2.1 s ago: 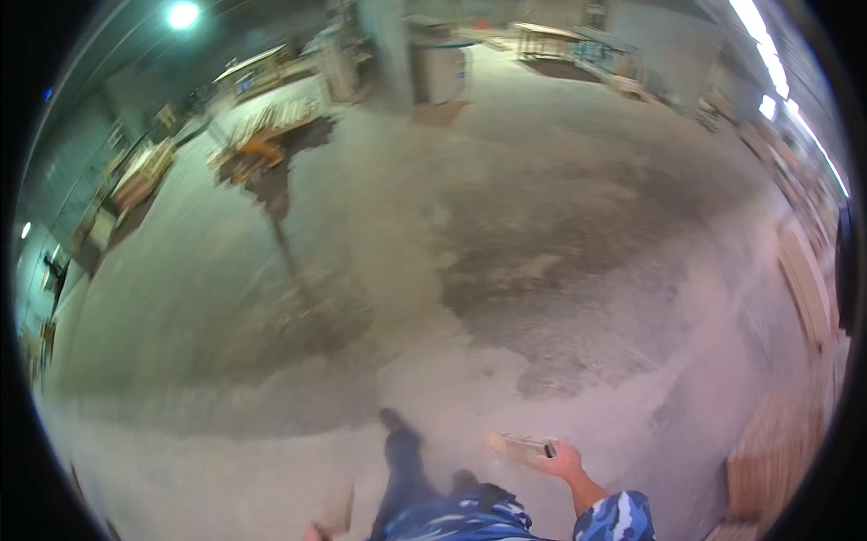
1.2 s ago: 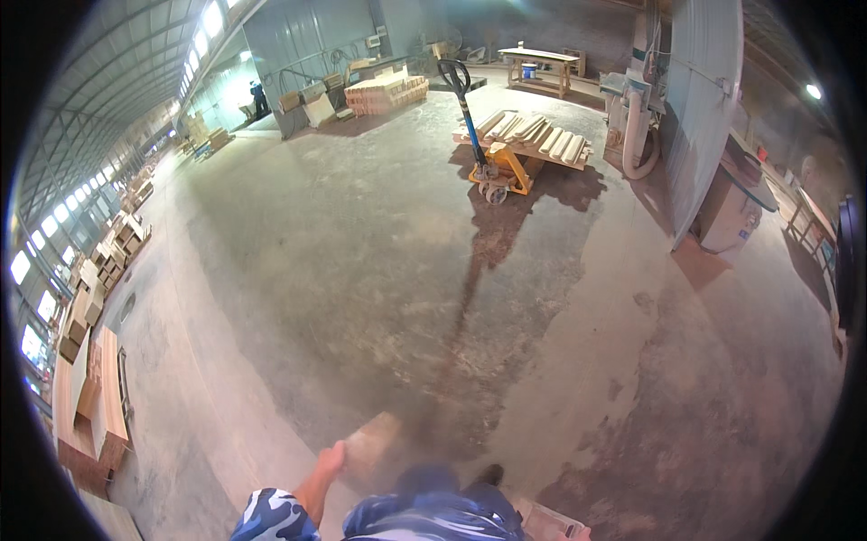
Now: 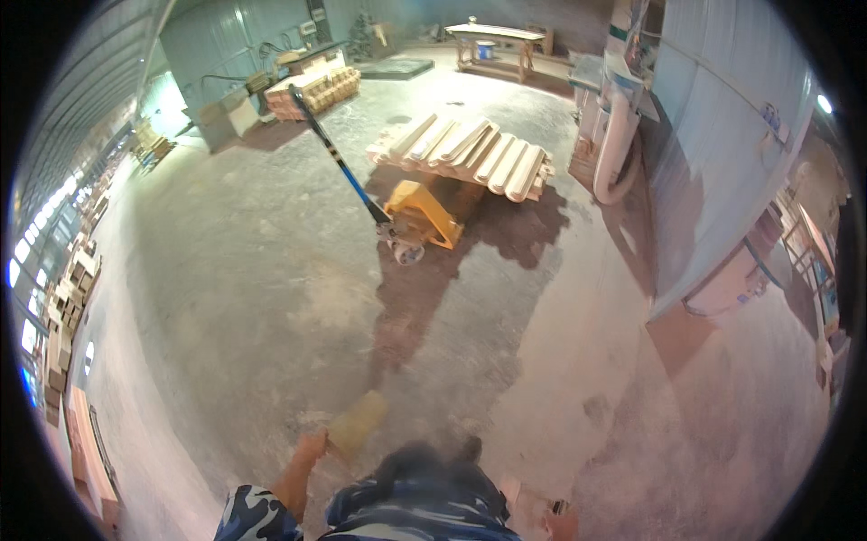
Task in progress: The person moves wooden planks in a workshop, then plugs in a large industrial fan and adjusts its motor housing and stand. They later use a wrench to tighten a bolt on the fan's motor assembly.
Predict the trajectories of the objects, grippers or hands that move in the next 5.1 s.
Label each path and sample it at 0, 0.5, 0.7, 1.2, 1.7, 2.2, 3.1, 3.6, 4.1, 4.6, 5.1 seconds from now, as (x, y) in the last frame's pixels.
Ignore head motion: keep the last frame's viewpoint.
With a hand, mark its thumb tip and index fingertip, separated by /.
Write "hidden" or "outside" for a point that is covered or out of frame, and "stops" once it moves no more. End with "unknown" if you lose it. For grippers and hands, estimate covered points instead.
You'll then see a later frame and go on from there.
wooden plank with attached strip: (536, 509) (577, 355) (582, 304) (570, 189) (551, 218) (538, 233) (529, 213) (526, 195) (526, 195) hidden hidden
flat brown wooden plank: (355, 423) (414, 326) (428, 295) (474, 204) (481, 193) (472, 193) (481, 185) (491, 179) (497, 174) (498, 174) (487, 153)
left hand: (324, 433)/(324, 443) (387, 324)/(382, 341) (404, 289)/(392, 302) (454, 196)/(438, 203) (461, 169)/(454, 177) (461, 153)/(453, 156) (475, 145)/(468, 146) (487, 142)/(478, 144) (485, 155)/(476, 155) (490, 168)/(483, 173) (471, 141)/(477, 147)
right hand: (547, 508)/(561, 507) (590, 375)/(607, 375) (594, 316)/(609, 314) (580, 205)/(591, 212) (547, 264)/(557, 270) (529, 282)/(539, 285) (519, 240)/(521, 247) (515, 239)/(513, 245) (553, 248)/(550, 255) (603, 203)/(604, 210) (603, 178)/(603, 185)

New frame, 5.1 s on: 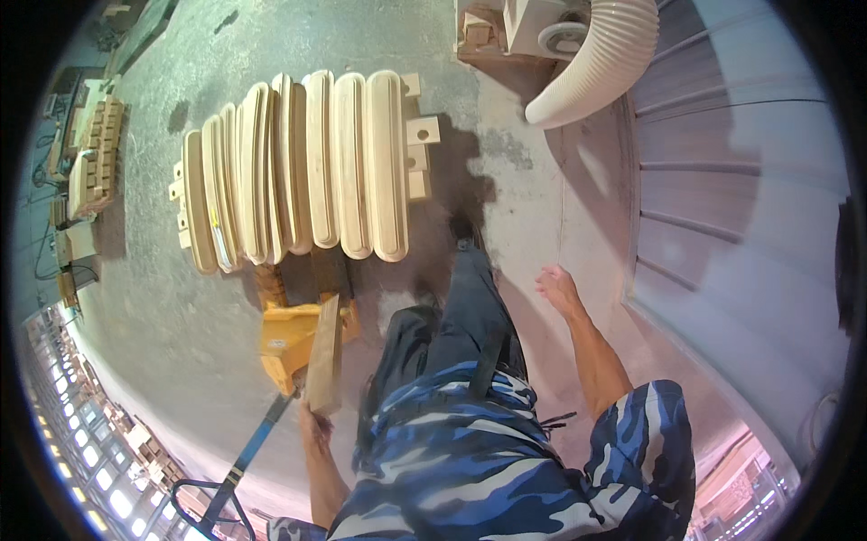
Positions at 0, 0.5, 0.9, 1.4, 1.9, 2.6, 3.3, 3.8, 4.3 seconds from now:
flat brown wooden plank: (324, 354) (340, 343) (360, 334) (378, 392) (440, 461) (440, 488) (330, 517) (257, 492) (232, 451)
left hand: (302, 398)/(317, 403) (323, 396)/(336, 392) (333, 386)/(351, 389) (386, 439)/(401, 437) (454, 477)/(459, 465) (442, 499)/(442, 491) (347, 528)/(351, 522) (269, 502)/(274, 499) (247, 483)/(250, 483)
right hand: (541, 276)/(541, 271) (555, 244)/(552, 242) (556, 223)/(553, 220) (496, 227)/(493, 221) (370, 383)/(373, 373) (325, 458)/(330, 454) (329, 503)/(338, 502) (265, 492)/(270, 495) (239, 459)/(242, 457)

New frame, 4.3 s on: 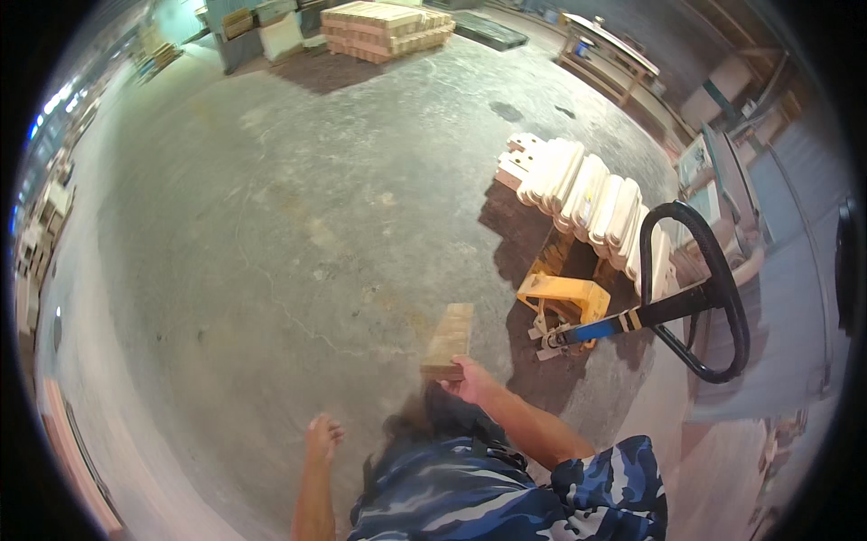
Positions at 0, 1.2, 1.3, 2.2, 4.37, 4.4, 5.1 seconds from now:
flat brown wooden plank: (448, 341) (488, 205) (493, 195) (477, 257) hidden hidden hidden
left hand: (325, 416)/(328, 421) (322, 181)/(322, 187) (335, 160)/(334, 167) (416, 175)/(418, 173) (419, 76)/(418, 79) (422, 74)/(420, 77) (481, 48)/(480, 50)
right hand: (453, 358)/(445, 364) (502, 215)/(497, 223) (506, 205)/(502, 213) (453, 276)/(461, 282) (508, 127)/(506, 132) (513, 118)/(510, 123) (512, 113)/(508, 112)

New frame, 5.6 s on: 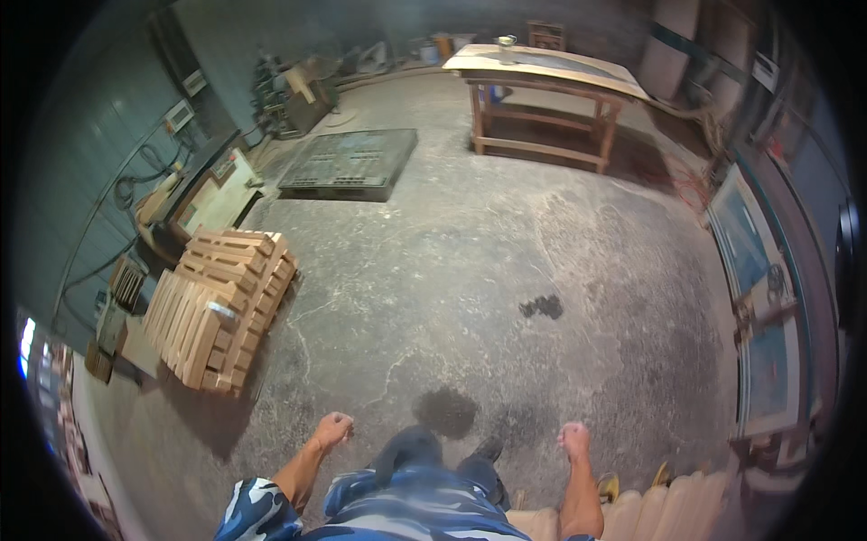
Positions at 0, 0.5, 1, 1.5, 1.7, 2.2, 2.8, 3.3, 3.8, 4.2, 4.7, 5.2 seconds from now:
left hand: (348, 424)/(349, 431) (397, 349)/(398, 354) (390, 261)/(391, 266) (391, 241)/(392, 250) (391, 214)/(390, 220) (369, 134)/(370, 138) (354, 146)/(356, 150) (320, 102)/(322, 103) (303, 134)/(306, 135) (281, 113)/(281, 117) (258, 138)/(259, 137) (243, 137)/(243, 136)
right hand: (569, 424)/(563, 431) (586, 342)/(584, 356) (555, 283)/(555, 292) (471, 141)/(478, 150) (472, 141)/(481, 149) (439, 115)/(444, 119) (390, 97)/(396, 97) (366, 79)/(371, 79) (366, 95)/(369, 94) (321, 89)/(325, 91) (313, 91)/(316, 92) (294, 100)/(298, 100)

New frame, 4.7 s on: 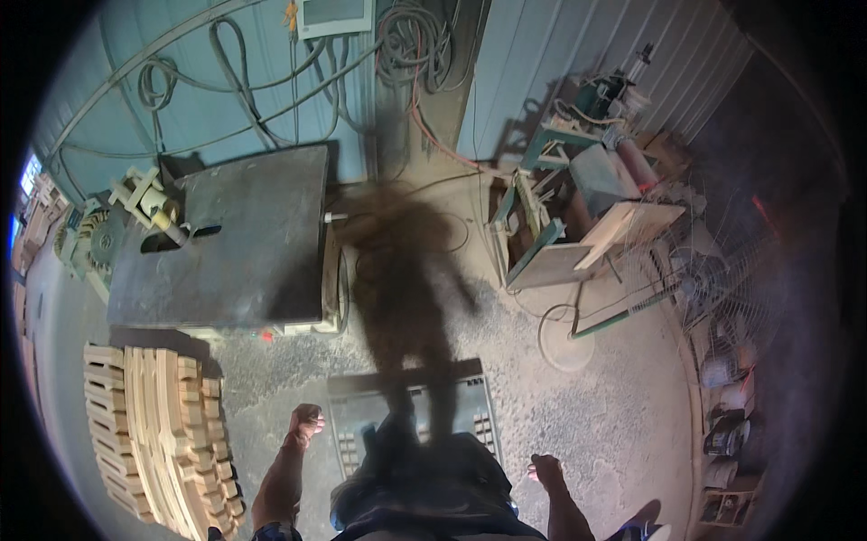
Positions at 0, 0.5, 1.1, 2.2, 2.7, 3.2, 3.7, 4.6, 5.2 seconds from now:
black power cord with white plug: (477, 149) (477, 149) (477, 149) (477, 149) (482, 20) (483, 20) (488, 7) (455, 49) (429, 83)
left hand: (318, 409)/(320, 413) (307, 335)/(306, 343) (361, 240)/(359, 247) (345, 176)/(347, 180) (360, 197)/(365, 200) (372, 197)/(378, 199) (370, 195)/(372, 200) (454, 82)/(457, 87) (468, 38)/(475, 41)
right hand: (534, 456)/(531, 464) (507, 390)/(512, 395) (488, 227)/(484, 229) outside outside outside outside (448, 58)/(467, 49) (445, 176)/(459, 175)

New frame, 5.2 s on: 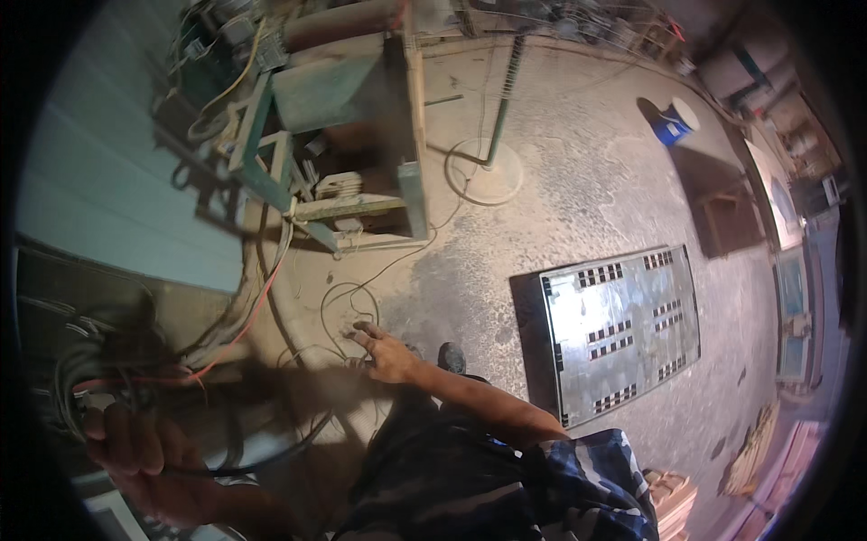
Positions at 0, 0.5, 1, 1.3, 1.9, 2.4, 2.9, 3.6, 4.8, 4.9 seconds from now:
black power cord with white plug: (230, 472) (357, 285) (536, 225) (552, 159) (489, 184) (474, 173) (524, 164) (567, 189) (546, 92) (538, 88)
left hand: (103, 452)/(101, 432) (257, 256)/(271, 246) (576, 181)/(584, 167) (572, 138)/(574, 131) (507, 159)/(496, 158) (490, 165)/(482, 172) (559, 156)/(557, 164) (593, 166)/(595, 172) (572, 66)/(567, 72) (568, 61)/(563, 68)
right hand: (358, 366)/(350, 340) (552, 277)/(548, 290) (638, 171)/(615, 175) (629, 172)/(633, 156) (592, 346)/(586, 350) (629, 281)/(625, 284) (683, 179)/(679, 184) (677, 158)/(674, 159) (585, 38)/(584, 42) (569, 31)/(567, 35)

